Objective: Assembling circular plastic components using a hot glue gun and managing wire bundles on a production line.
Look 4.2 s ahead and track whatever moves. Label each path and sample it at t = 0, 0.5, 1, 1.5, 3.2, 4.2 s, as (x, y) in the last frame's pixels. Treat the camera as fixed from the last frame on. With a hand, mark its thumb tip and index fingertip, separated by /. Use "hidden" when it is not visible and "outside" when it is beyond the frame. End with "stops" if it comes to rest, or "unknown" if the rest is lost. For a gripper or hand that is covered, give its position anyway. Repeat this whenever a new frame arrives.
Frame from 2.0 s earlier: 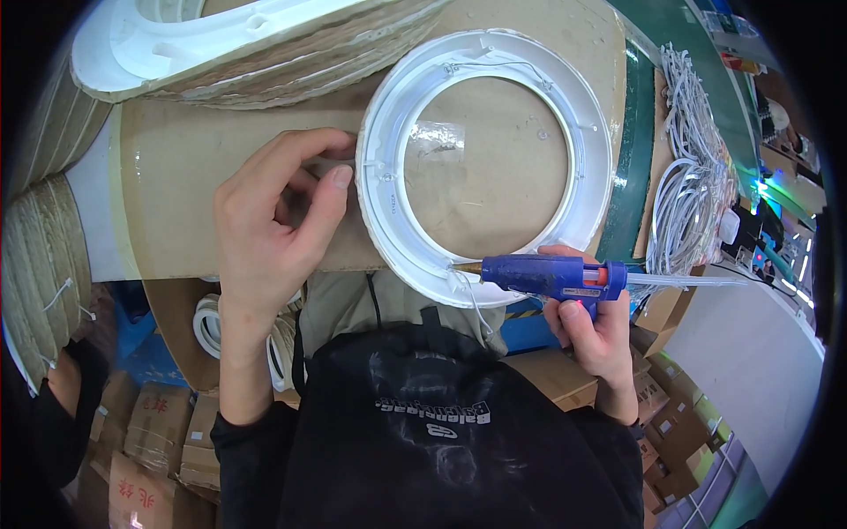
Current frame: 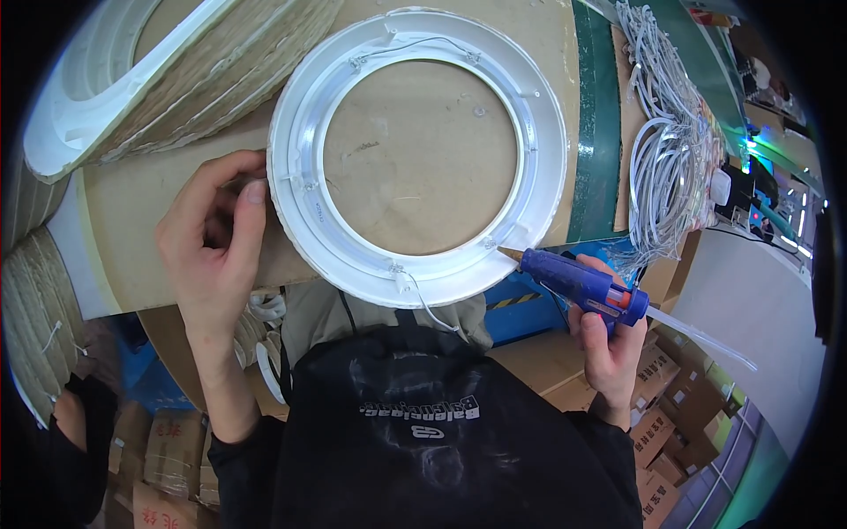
blue hot glue gun: (585, 286) (631, 216) (612, 200) (616, 202) (586, 90) (634, 134)
left hand: (251, 185)/(252, 159) (249, 187)/(250, 160) (244, 188)/(247, 162) (251, 188)/(252, 162) (257, 191)/(258, 164) (326, 237)/(323, 163)
right hand: (584, 309)/(587, 260) (633, 243)/(617, 224) (615, 225)/(602, 213) (619, 228)/(607, 219) (599, 115)/(577, 134) (636, 160)/(609, 152)

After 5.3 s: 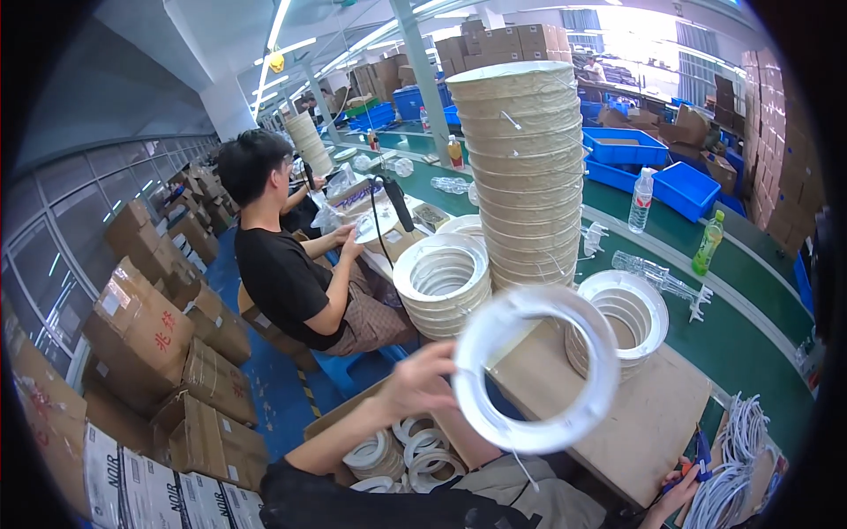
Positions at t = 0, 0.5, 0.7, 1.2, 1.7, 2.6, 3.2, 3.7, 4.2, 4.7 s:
white plastic ring housing: (536, 369) (427, 251) (432, 258) stops
white plastic ring housing: (622, 315) (622, 315) (622, 315) (622, 315) (622, 315) (650, 425) (615, 438) (612, 444) (616, 443) (628, 447)
left hand: (461, 403)/(461, 368) (394, 288)/(381, 277) (402, 292)/(389, 282) (409, 301)/(392, 273) (578, 374)/(598, 348) (592, 462)/(597, 458) (559, 434)/(571, 429) (548, 443)/(571, 423) (555, 446)/(574, 413) (572, 444)/(590, 411)

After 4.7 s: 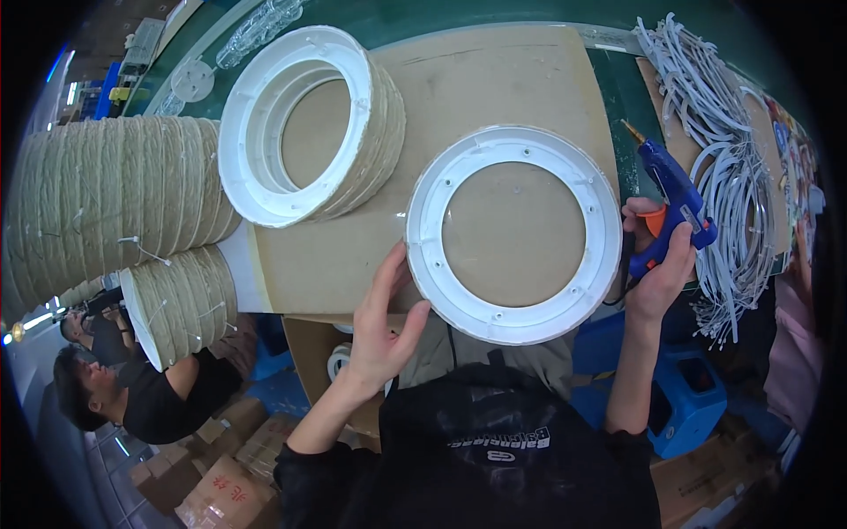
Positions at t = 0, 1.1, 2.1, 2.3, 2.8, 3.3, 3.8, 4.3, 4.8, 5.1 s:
blue hot glue gun: (676, 192) (672, 231) (603, 76) (571, 73) (543, 72) stops
white plastic ring housing: (513, 234) (538, 224) (500, 226) (488, 237) (501, 221) (483, 219) (488, 199) (480, 207) stops
white LED strip with wire: hidden hidden hidden hidden hidden hidden (745, 69) (736, 84) hidden (756, 98)
left hand: (424, 305)/(402, 246) (457, 247)/(442, 203) (439, 259)/(419, 210) (408, 253)/(403, 213) (399, 223)/(413, 192) (387, 223)/(395, 193) (385, 214)/(393, 185) (392, 214)/(399, 186) stops
right hand: (687, 223)/(644, 202) (686, 235)/(656, 219) (654, 75)/(634, 84) (601, 66)/(574, 80) (557, 62)/(554, 95) (746, 126)/(748, 126) (749, 129)/(751, 137) (750, 111)/(750, 103) (790, 129)/(784, 115) (784, 137)/(783, 125)

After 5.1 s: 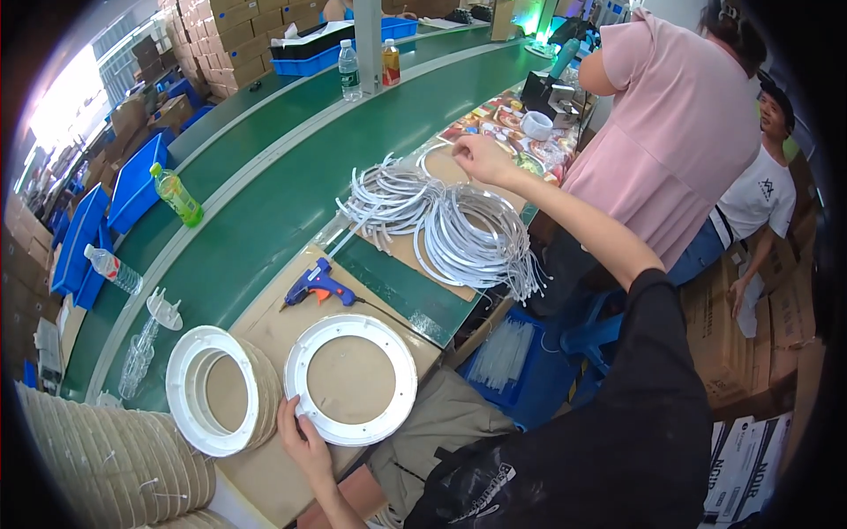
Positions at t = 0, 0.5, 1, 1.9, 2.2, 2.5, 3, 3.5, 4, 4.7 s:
white LED strip with wire: (429, 153) (425, 167) (430, 168) (481, 156) (486, 153) (489, 131) (461, 109) (412, 364) (368, 355) (301, 387)
left hand: (302, 418)/(296, 401) (303, 421)/(296, 402) (303, 418)/(298, 400) (303, 417)/(298, 400) (304, 414)/(299, 398) (302, 415)/(297, 398) (300, 414)/(295, 398) (318, 421)/(315, 386) (391, 451)/(385, 413) (303, 438)/(306, 423)
right hand: (459, 147)/(455, 140) (439, 185)/(444, 182) (442, 151)/(443, 158) (501, 103)/(494, 109) (509, 95)/(501, 94) (517, 76)/(505, 79) (516, 56)/(494, 61) (434, 254)/(421, 267) (439, 275)/(451, 299) (430, 415)/(401, 402)

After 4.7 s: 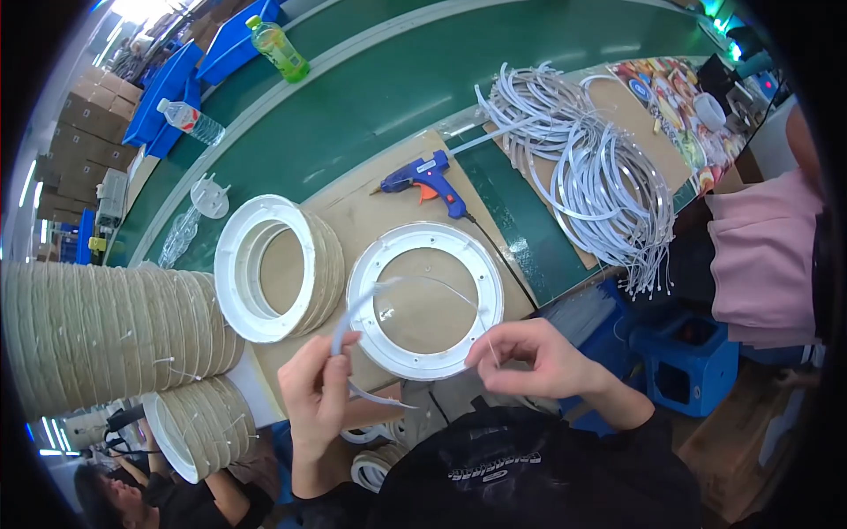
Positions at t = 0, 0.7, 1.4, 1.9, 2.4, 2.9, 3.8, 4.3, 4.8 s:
white LED strip with wire: (364, 299) (468, 276) (463, 258) (468, 264) (469, 266) (471, 260) (478, 269) (476, 268) (467, 268)
left hand: (344, 356)/(354, 340) (371, 321)/(368, 275) (359, 310)/(357, 273) (362, 320)/(360, 268) (367, 322)/(367, 271) (370, 324)/(365, 278) (404, 355)/(398, 283) (406, 352)/(396, 282) unknown
right hand: (492, 389)/(469, 358) (523, 305)/(511, 281) (522, 297)/(512, 287) (514, 300)/(502, 290) (514, 298)/(502, 287) (519, 291)/(504, 283) (491, 292)/(487, 275) (484, 300)/(483, 282) (475, 299)/(472, 281)

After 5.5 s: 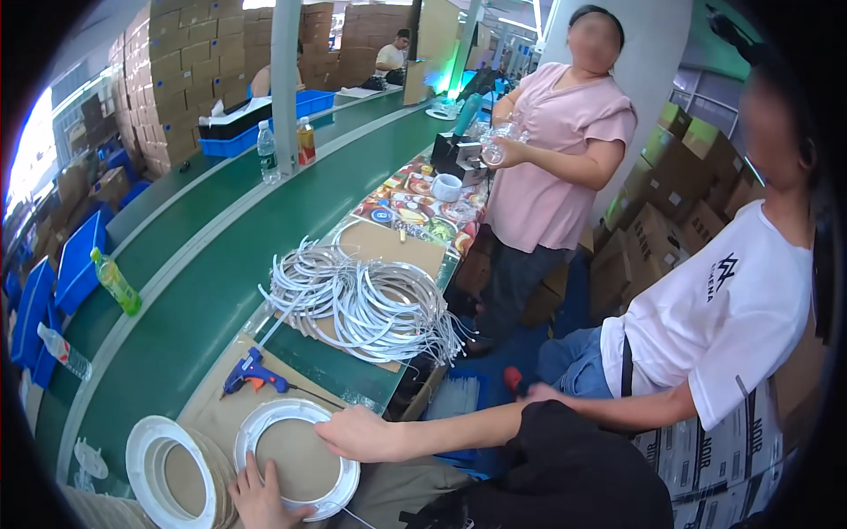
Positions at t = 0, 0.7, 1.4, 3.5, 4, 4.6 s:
white plastic ring housing: (296, 459) (304, 457) (304, 457) (300, 455) (301, 457) (302, 432)
left hand: (311, 517)/(269, 467) (315, 510)/(275, 459) (313, 510)/(272, 459) (273, 491)/(261, 473) (275, 490)/(269, 471) (279, 502)/(279, 487)
right hand: (331, 443)/(330, 434) (355, 455)/(323, 428) (357, 453)/(321, 427) (280, 391)/(289, 373) (283, 387)/(294, 373) (277, 387)/(283, 370)

